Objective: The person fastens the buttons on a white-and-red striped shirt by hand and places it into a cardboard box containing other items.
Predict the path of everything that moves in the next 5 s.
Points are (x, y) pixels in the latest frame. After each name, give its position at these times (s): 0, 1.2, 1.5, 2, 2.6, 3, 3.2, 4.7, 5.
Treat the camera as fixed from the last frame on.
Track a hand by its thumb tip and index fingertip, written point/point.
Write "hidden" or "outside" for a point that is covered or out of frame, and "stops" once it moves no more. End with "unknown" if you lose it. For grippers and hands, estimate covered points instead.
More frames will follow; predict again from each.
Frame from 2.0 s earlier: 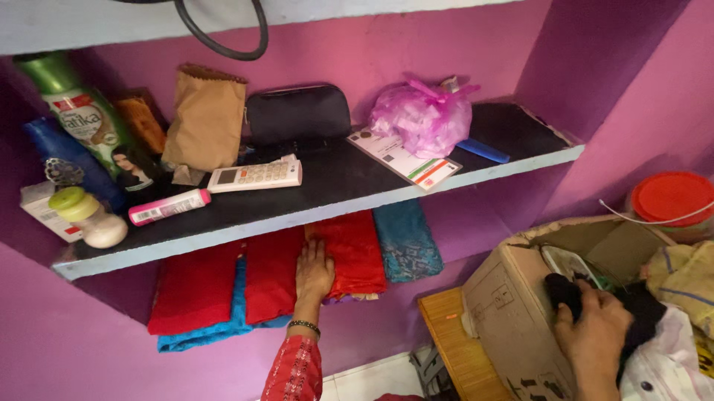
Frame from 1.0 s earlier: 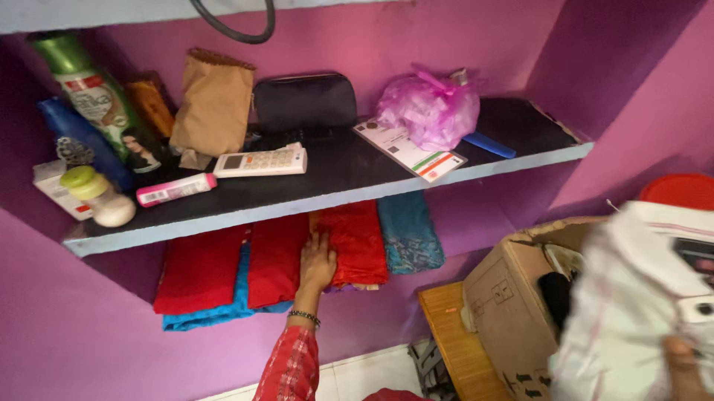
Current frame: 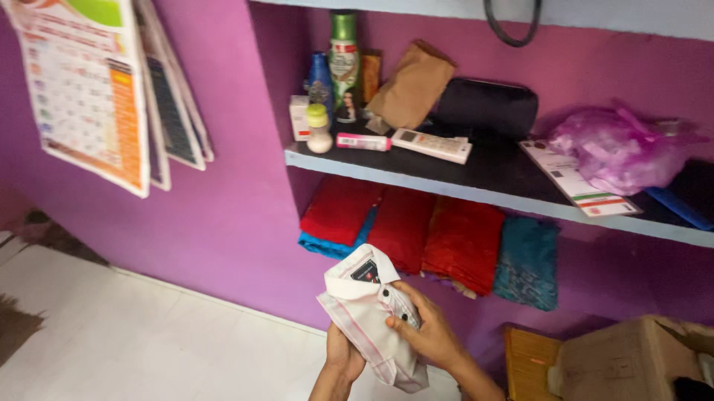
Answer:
white shirt with red stripes: (374, 320) (380, 322) (381, 338) (380, 343) (384, 339) (389, 324) (397, 323) (411, 326) (411, 330)
left hand: (343, 304)/(366, 294) (375, 306)/(363, 302) (373, 313)/(361, 314) (367, 319)/(361, 314) (368, 312)/(367, 305) (378, 328)/(365, 309) (389, 320)/(376, 314) (394, 326)/(386, 308) (400, 326)/(389, 319)
right hand: (388, 320)/(395, 283) (378, 299)/(374, 291) (375, 305)/(370, 299) (369, 309)/(367, 306) (381, 289)/(380, 292) (388, 284)/(385, 286) (390, 283)/(386, 286) (389, 290)/(386, 289) (389, 291)/(386, 291)

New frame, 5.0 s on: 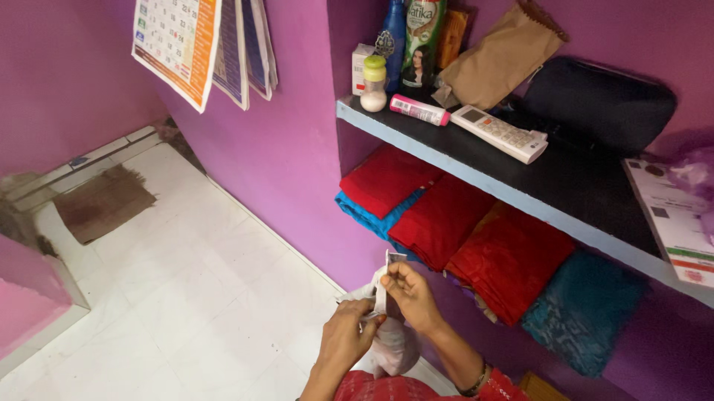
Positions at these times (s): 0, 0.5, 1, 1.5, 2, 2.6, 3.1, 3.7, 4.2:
white shirt with red stripes: (389, 327) (373, 330) (373, 324) (377, 323) (388, 326) (384, 327) (376, 331) (384, 327) (366, 303)
left hand: (381, 318)/(372, 307) (366, 296)/(368, 292) (361, 295)/(362, 286) (349, 299)/(355, 286) (387, 314)/(374, 293) (380, 307)/(378, 308) (372, 299)/(372, 305) (369, 305)/(371, 303) (323, 292)/(325, 289)
right hand: (384, 279)/(382, 278) (376, 295)/(372, 290) (377, 292)/(376, 289) (390, 276)/(389, 273) (391, 272)/(390, 270) (384, 278)/(377, 273) (379, 292)/(378, 287) (391, 283)/(389, 282) (409, 263)/(405, 261)

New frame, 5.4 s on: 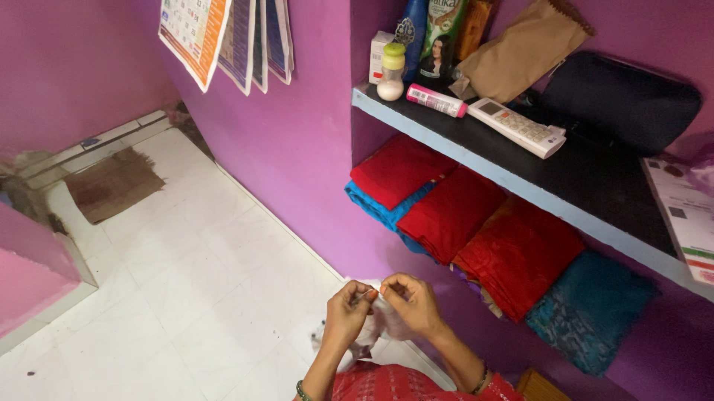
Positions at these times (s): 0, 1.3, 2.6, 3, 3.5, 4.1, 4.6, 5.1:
white shirt with red stripes: (374, 326) (391, 329) (387, 330) (375, 338) (381, 313) (381, 329) (384, 331) (369, 304)
left hand: (373, 293)/(374, 295) (389, 308)/(388, 308) (373, 291)/(377, 291) (374, 305)/(373, 296) (355, 356)/(338, 337) (364, 319)/(367, 332) (390, 305)/(398, 316) (369, 259)/(384, 276)
right hand: (385, 289)/(383, 289) (393, 270)/(388, 265) (398, 278)/(391, 277) (381, 300)/(381, 305) (461, 240)/(455, 240) (405, 287)/(405, 287) (402, 308)/(406, 303) (371, 326)/(381, 303)

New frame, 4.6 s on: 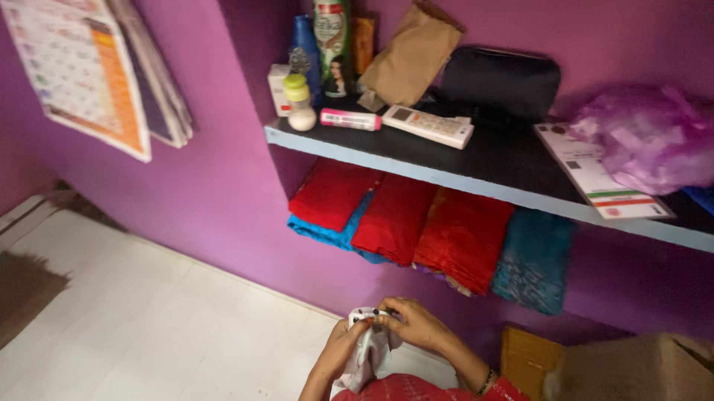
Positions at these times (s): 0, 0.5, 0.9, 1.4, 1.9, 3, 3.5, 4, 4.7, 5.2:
white shirt with red stripes: (367, 349) (345, 329) (317, 327) (299, 332) (300, 342) (281, 363) (271, 365) (256, 354) (266, 382) (272, 385)
left hand: (366, 321)/(376, 329) (333, 284)/(352, 296) (305, 268)/(321, 280) (253, 251)/(278, 261) (284, 345)/(306, 331) (289, 369)/(302, 369) (233, 306)/(248, 308) (245, 314)/(238, 321) (268, 367)/(281, 343) (288, 357)/(298, 352)
right hand: (377, 320)/(379, 314) (354, 350)/(357, 322) (331, 349)/(340, 319) (354, 317)/(351, 317) (327, 315)/(321, 316) (296, 397)/(313, 373) outside/(347, 400) outside (337, 363)/(349, 343) (315, 353)/(331, 332)

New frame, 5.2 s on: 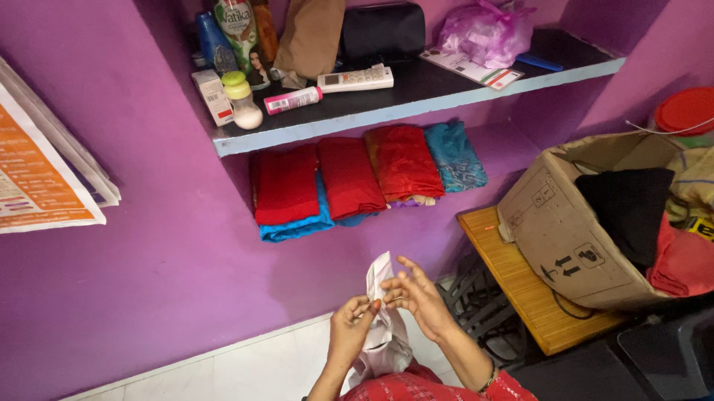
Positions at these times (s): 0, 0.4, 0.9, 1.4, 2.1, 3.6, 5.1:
white shirt with red stripes: (382, 331) (375, 337) (372, 338) (372, 340) (371, 330) (388, 322) (398, 254)
left hand: (378, 303)/(377, 298) (370, 301)/(376, 303) (372, 304)/(374, 305) (366, 306)/(368, 303) (341, 291)/(339, 282) (355, 344)/(352, 349) (398, 235)/(411, 185)
right hand: (403, 276)/(395, 262) (378, 308)/(375, 288) (379, 301)/(377, 290) (380, 302)/(379, 296) (409, 280)/(401, 277) (418, 289)/(419, 277) (408, 292)/(419, 250)

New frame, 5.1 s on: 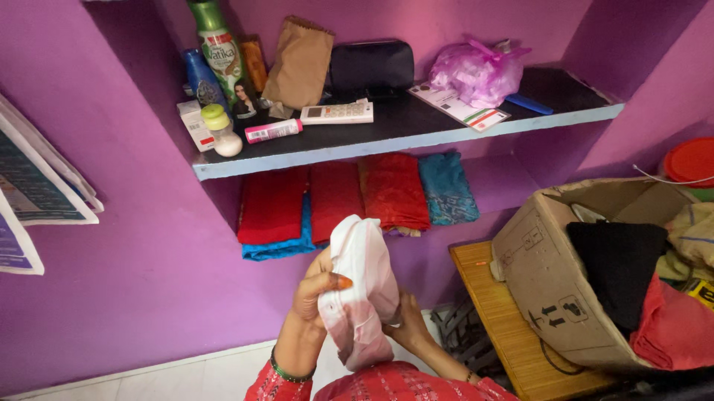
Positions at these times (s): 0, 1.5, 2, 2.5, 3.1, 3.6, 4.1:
white shirt with red stripes: (363, 292) (370, 315) (378, 312) (381, 305) (389, 314) (390, 320) (381, 322)
left hand: (339, 284)/(364, 230) (352, 288)/(352, 268) (380, 288)/(377, 283) (389, 295)/(380, 278) (398, 298)/(391, 286) (382, 291)/(382, 283) (374, 292)/(378, 286)
right hand: (382, 326)/(397, 284) (423, 276)/(407, 267) (403, 287)/(396, 282) (405, 281)/(406, 278) (399, 290)/(394, 286) (398, 288)/(395, 283) (392, 291)/(389, 283)

